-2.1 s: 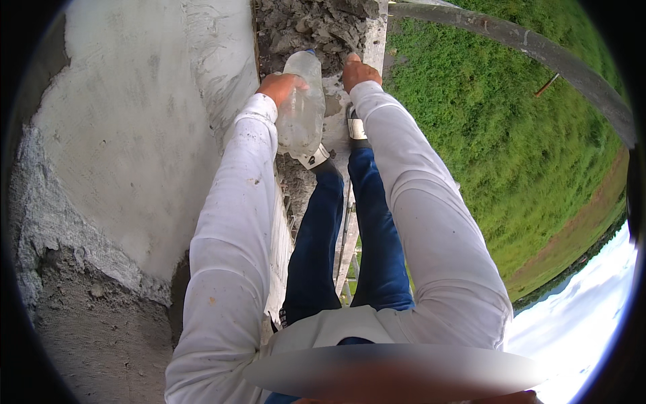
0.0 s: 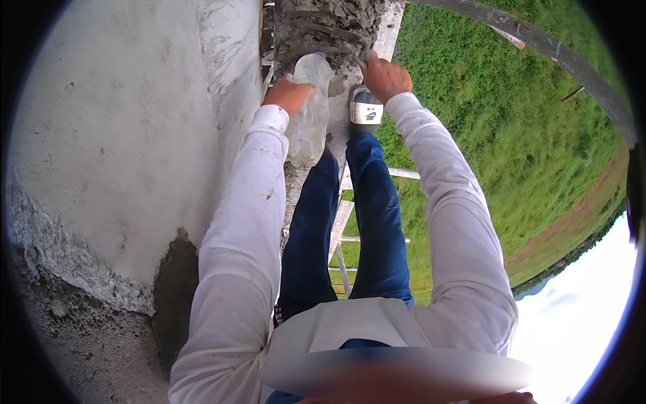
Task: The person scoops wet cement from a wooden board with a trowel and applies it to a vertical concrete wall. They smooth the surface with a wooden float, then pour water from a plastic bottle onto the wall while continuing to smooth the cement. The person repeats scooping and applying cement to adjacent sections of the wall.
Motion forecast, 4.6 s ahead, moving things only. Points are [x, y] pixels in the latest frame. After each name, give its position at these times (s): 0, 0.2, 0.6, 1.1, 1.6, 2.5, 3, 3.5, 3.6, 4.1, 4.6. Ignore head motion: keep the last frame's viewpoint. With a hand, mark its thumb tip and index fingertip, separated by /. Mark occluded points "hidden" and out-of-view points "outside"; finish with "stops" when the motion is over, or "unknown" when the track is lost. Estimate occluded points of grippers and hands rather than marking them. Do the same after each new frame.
clear plastic bottle with blue cap: [310, 109] [309, 87] [298, 90] [287, 82] [298, 75] [311, 74] [313, 85] [311, 84] [308, 85] [311, 89] [315, 86]
pointed metal trowel: [350, 39] [355, 14] [362, 33] [322, 7] outside [362, 17] [381, 46] [350, 43] [351, 41] [348, 40] [354, 37]
left hand: [310, 91]/[286, 82] [312, 68]/[290, 63] [300, 70]/[280, 70] [290, 61]/[269, 63] [301, 53]/[283, 54] [320, 52]/[301, 53] [319, 64]/[295, 58] [315, 64]/[293, 56] [315, 62]/[294, 58] [315, 69]/[297, 72] [323, 69]/[303, 65]
right hand: [358, 62]/[369, 62] [362, 37]/[372, 38] [382, 61]/[385, 60] [344, 25]/[346, 24] [372, 21]/[375, 21] [370, 52]/[372, 52] [362, 70]/[371, 69] [346, 72]/[351, 69] [352, 70]/[358, 66] [370, 63]/[372, 61] [374, 62]/[374, 61]

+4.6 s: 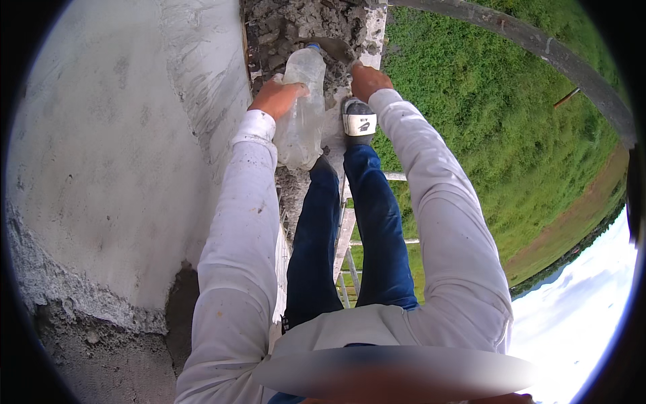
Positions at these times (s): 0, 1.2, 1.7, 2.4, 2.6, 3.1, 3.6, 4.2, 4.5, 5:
clear plastic bottle with blue cap: [302, 107] [312, 99] [312, 90] [296, 113] [298, 106] [298, 105] [300, 102] [298, 109] [296, 90] [287, 99]
pointed metal trowel: [338, 49] [350, 30] [361, 26] [330, 53] [319, 45] [370, 73] [341, 44] [344, 43] [341, 35] [277, 3]
left hand: [306, 90]/[289, 86] [318, 78]/[296, 69] [316, 70]/[294, 63] [299, 94]/[284, 94] [299, 87]/[286, 87] [300, 91]/[287, 85] [302, 85]/[282, 78] [297, 92]/[278, 89] [294, 79]/[277, 76] [280, 86]/[269, 85]
right hand: [360, 74]/[361, 71] [359, 64]/[364, 59] [362, 53]/[367, 51] [331, 72]/[343, 77] [320, 63]/[332, 65] [337, 106]/[343, 102] [341, 79]/[351, 74] [360, 87]/[364, 81] [371, 60]/[370, 55] outside

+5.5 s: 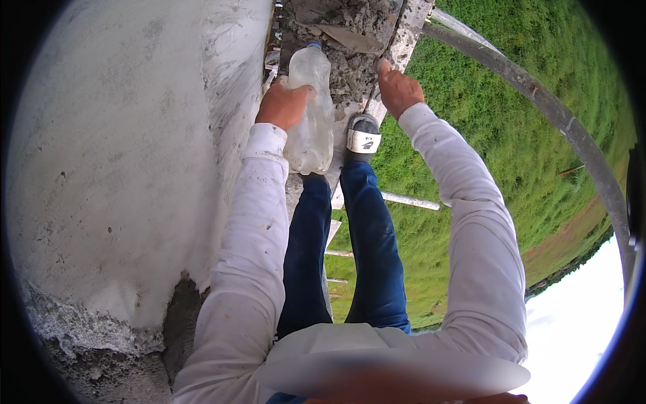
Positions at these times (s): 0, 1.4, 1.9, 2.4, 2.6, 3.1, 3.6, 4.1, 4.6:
clear plastic bottle with blue cap: [310, 109] [288, 122] [314, 101] [310, 94] [313, 105] [318, 119] [320, 90] [317, 93] [325, 83]
pointed metal trowel: [358, 41] [328, 28] [371, 26] [376, 20] [363, 31] [371, 49] [380, 33] [353, 1] [386, 40]
left hand: [310, 90]/[304, 86] [288, 102]/[272, 98] [315, 77]/[301, 81] [314, 71]/[297, 73] [318, 77]/[297, 78] [327, 98]/[311, 98] [326, 72]/[305, 71] [318, 73]/[302, 72] [326, 61]/[314, 64]
right hand: [383, 74]/[388, 73] [321, 64]/[327, 71] [385, 48]/[388, 50] [389, 40]/[390, 39] [378, 65]/[378, 62] [380, 89]/[382, 86] [392, 76]/[399, 70] [375, 18]/[375, 15] [402, 73]/[407, 73]

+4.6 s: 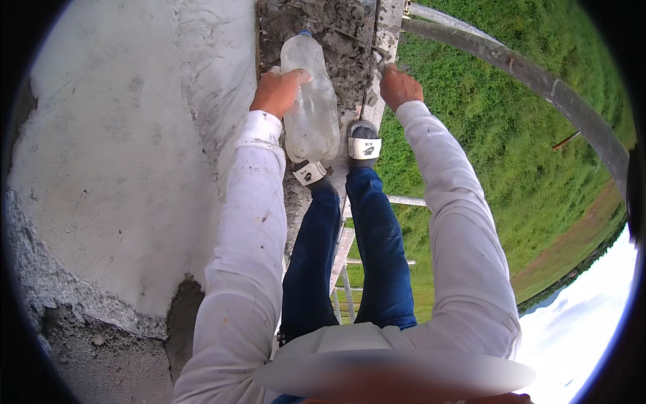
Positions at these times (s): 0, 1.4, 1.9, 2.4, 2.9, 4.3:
clear plastic bottle with blue cap: [309, 97] [304, 122] [315, 128] [297, 158] [297, 177] [296, 163]
pointed metal trowel: [366, 44] [335, 50] [354, 54] [287, 67] [269, 68] [285, 40]
left hand: [305, 77]/[298, 80] [302, 104]/[289, 102] [310, 107]/[306, 109] [288, 143]/[282, 146] [291, 164]/[282, 165] [291, 150]/[283, 147]
right hand: [387, 75]/[393, 74] [343, 81]/[358, 85] [359, 85]/[374, 89] [300, 93]/[314, 101] [285, 80]/[298, 84] [295, 58]/[298, 74]

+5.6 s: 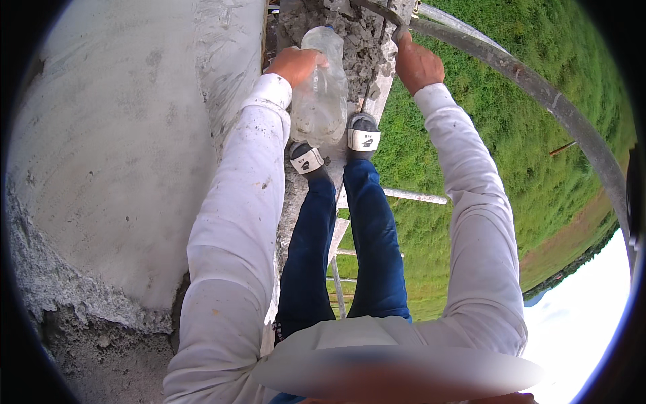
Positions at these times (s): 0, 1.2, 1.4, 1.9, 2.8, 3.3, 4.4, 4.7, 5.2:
clear plastic bottle with blue cap: [321, 87] [326, 101] [323, 90] [315, 91] [313, 145] [309, 136] [331, 88] [336, 74] [320, 99]
pointed metal trowel: [384, 13] [377, 39] [378, 20] [368, 5] [279, 10] [306, 6] [382, 26] [384, 3] [366, 16]
left hand: [321, 63]/[314, 65] [327, 78]/[326, 81] [321, 69]/[320, 68] [308, 72]/[308, 73] [309, 136]/[306, 135] [302, 126]/[301, 123] [330, 67]/[323, 66] [339, 52]/[333, 55] [315, 85]/[311, 81]
right hand: [401, 46]/[402, 44] [383, 75]/[391, 70] [388, 58]/[398, 55] [379, 24]/[380, 22] [289, 27]/[301, 31] [318, 22]/[315, 34] [393, 52]/[397, 49] [392, 29]/[398, 28] outside

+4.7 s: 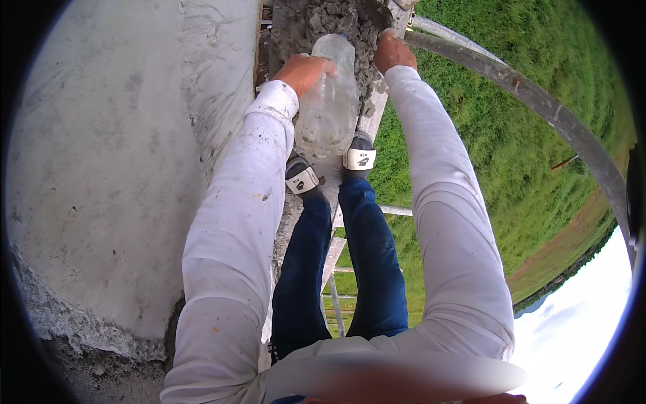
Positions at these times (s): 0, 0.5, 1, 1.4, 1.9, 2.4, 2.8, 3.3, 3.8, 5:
clear plastic bottle with blue cap: [329, 93] [313, 120] [314, 116] [319, 112] [327, 112] [322, 132] [315, 136] [316, 151] [309, 148] [286, 201]
pointed metal trowel: [378, 16] [360, 30] [342, 46] [374, 41] [360, 36] [351, 63] [402, 64] [383, 72] [354, 79] hidden
left hand: [332, 70]/[326, 72] [308, 105]/[304, 100] [306, 97]/[303, 98] [317, 93]/[309, 94] [325, 82]/[326, 88] [323, 104]/[323, 107] [318, 119]/[313, 116] [314, 134]/[310, 129] [309, 129]/[305, 127] [283, 187]/[274, 171]
right hand: [386, 44]/[392, 43] outside [370, 74]/[374, 73] [397, 79]/[400, 72] [374, 71]/[378, 68] [359, 104]/[364, 101] [390, 108]/[400, 101] [363, 102]/[375, 100] [348, 122]/[355, 117] unknown

